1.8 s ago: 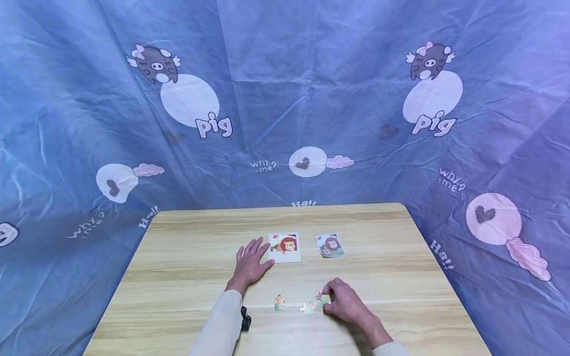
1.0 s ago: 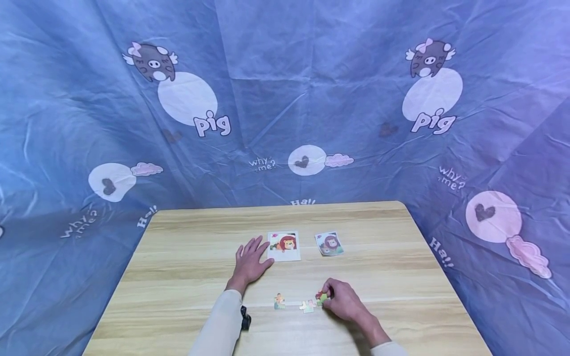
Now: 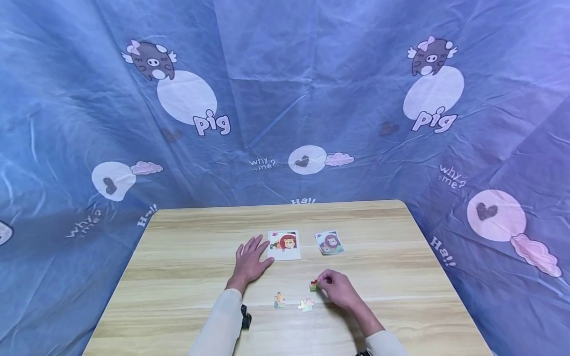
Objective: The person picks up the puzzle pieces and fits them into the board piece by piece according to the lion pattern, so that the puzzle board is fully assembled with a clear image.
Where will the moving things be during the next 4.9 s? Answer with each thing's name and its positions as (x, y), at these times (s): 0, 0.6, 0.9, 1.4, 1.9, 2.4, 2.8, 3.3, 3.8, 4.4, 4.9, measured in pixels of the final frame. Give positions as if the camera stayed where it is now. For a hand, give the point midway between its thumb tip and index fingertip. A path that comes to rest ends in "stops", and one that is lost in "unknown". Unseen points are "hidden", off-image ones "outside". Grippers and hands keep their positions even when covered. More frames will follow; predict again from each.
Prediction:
red and green puzzle piece: (313, 286) (304, 262) (299, 256) (294, 253) stops
right hand: (325, 287) (312, 261) (306, 256) (300, 253) stops

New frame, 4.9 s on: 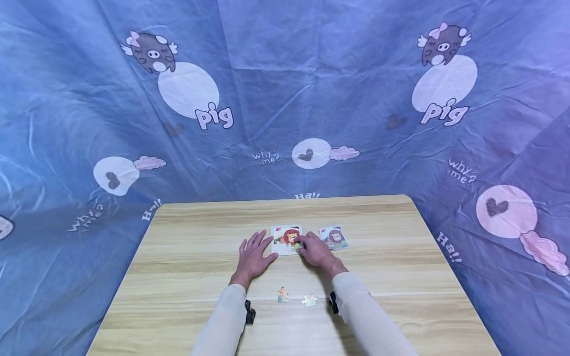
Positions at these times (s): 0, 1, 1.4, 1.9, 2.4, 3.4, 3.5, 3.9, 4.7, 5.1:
right hand: (301, 247) (297, 246) (296, 245) (297, 245) (301, 246) (309, 265) (311, 270) (315, 296) (317, 303) (318, 304)

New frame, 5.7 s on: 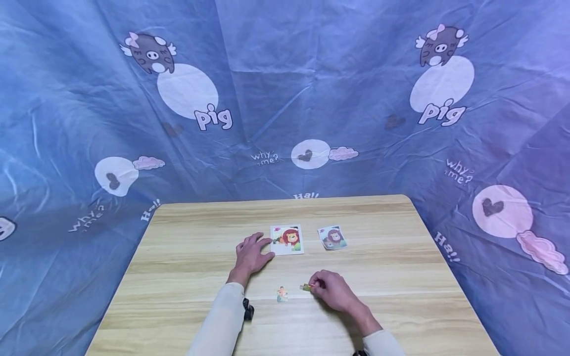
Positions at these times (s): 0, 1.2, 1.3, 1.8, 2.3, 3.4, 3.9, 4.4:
yellow and green puzzle piece: (308, 288) (294, 248) (293, 246) (289, 246) stops
right hand: (317, 292) (303, 250) (302, 249) (298, 248) (292, 246) (294, 250) (293, 255) (290, 271)

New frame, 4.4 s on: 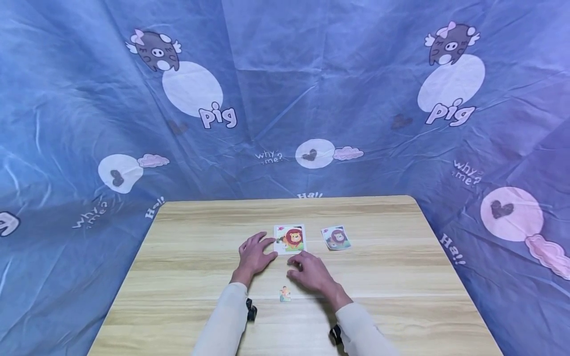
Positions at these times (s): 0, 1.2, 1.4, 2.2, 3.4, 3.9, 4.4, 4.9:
orange and green puzzle piece: (285, 294) (286, 294) (286, 294) (285, 293) (288, 268) (288, 256) (284, 248) (280, 246)
right hand: (293, 271) (289, 298) (290, 299) (288, 301) (295, 271) (295, 259) (291, 248) (287, 247)

